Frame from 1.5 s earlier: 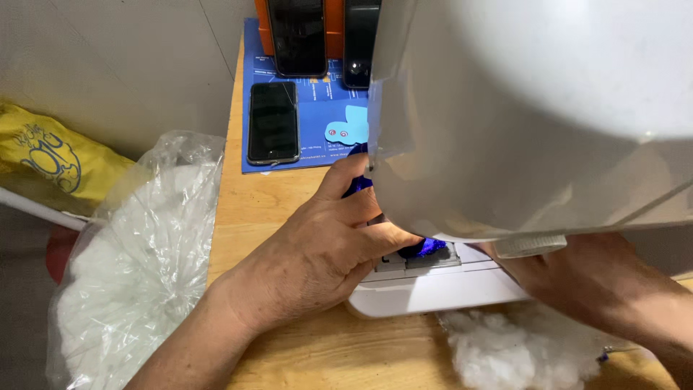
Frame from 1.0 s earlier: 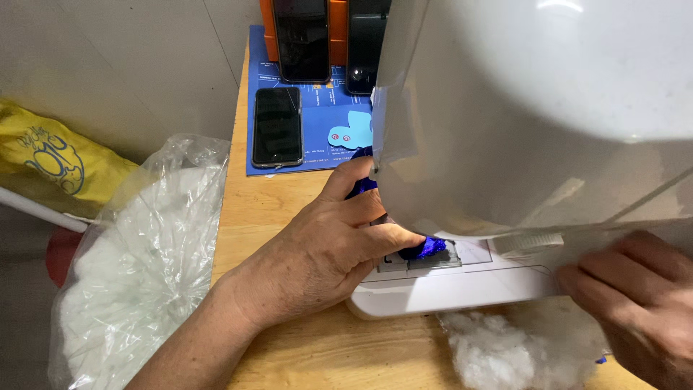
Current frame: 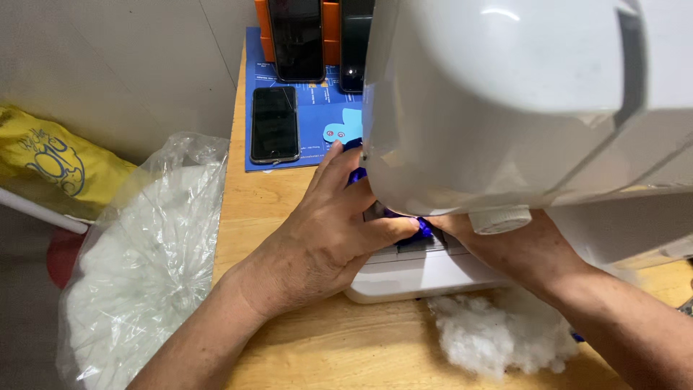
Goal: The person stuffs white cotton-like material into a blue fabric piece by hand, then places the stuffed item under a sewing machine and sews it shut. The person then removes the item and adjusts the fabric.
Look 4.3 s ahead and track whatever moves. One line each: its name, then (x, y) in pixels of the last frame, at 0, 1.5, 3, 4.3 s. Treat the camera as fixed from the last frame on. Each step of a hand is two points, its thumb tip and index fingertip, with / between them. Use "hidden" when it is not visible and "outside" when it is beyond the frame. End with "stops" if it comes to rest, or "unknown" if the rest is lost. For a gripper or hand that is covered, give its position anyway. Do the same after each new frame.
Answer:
blue stuffed fabric piece: (398, 220) (401, 232) hidden (349, 159)
left hand: (387, 222)/(415, 234) (505, 245)/(490, 247) (413, 215)/(405, 194) (399, 212)/(403, 201)
right hand: (437, 219)/(432, 173) (436, 200)/(434, 168) (422, 209)/(425, 204) (426, 210)/(431, 206)

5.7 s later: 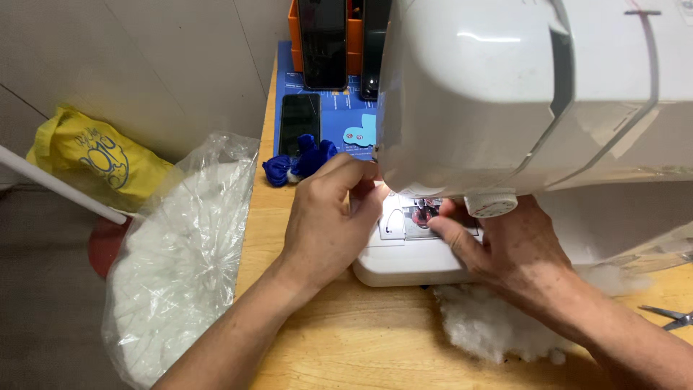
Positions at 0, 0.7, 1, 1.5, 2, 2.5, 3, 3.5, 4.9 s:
blue stuffed fabric piece: (302, 161) (302, 161) (302, 161) (306, 159) (311, 163) (374, 251) (438, 312) (413, 335) (445, 360)
left hand: (376, 191)/(379, 191) (349, 180)/(354, 168) (356, 185)/(361, 174) (296, 157)/(298, 142) (307, 153)/(303, 147) (346, 231)/(339, 232) (383, 295)/(374, 248) (410, 288)/(395, 309) (441, 328)/(435, 345)
right hand: (432, 230)/(451, 224) (457, 226)/(435, 227) (461, 230)/(432, 226) (479, 198)/(452, 169) (494, 242)/(486, 220) (454, 311)/(473, 265) (453, 329)/(451, 304) (478, 311)/(474, 297) (476, 322)/(469, 339)

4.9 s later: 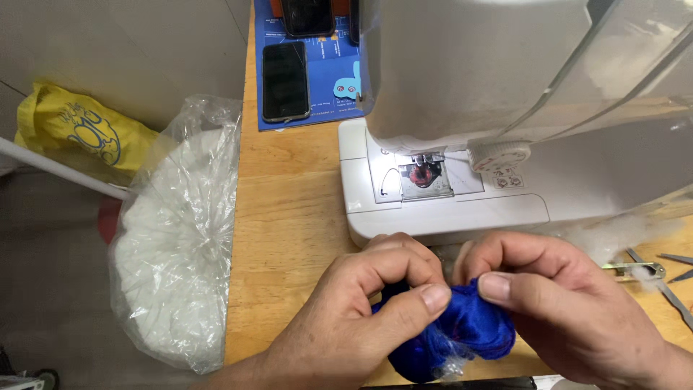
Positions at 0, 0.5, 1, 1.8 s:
blue stuffed fabric piece: (448, 329) (436, 308) (436, 318) (417, 319)
left hand: (444, 298)/(437, 316) (419, 273)/(427, 288) (437, 282)/(438, 296) (432, 273)/(435, 243)
right hand: (483, 287)/(476, 304) (495, 311)/(488, 302) (482, 294)/(478, 303) (475, 306)/(471, 291)

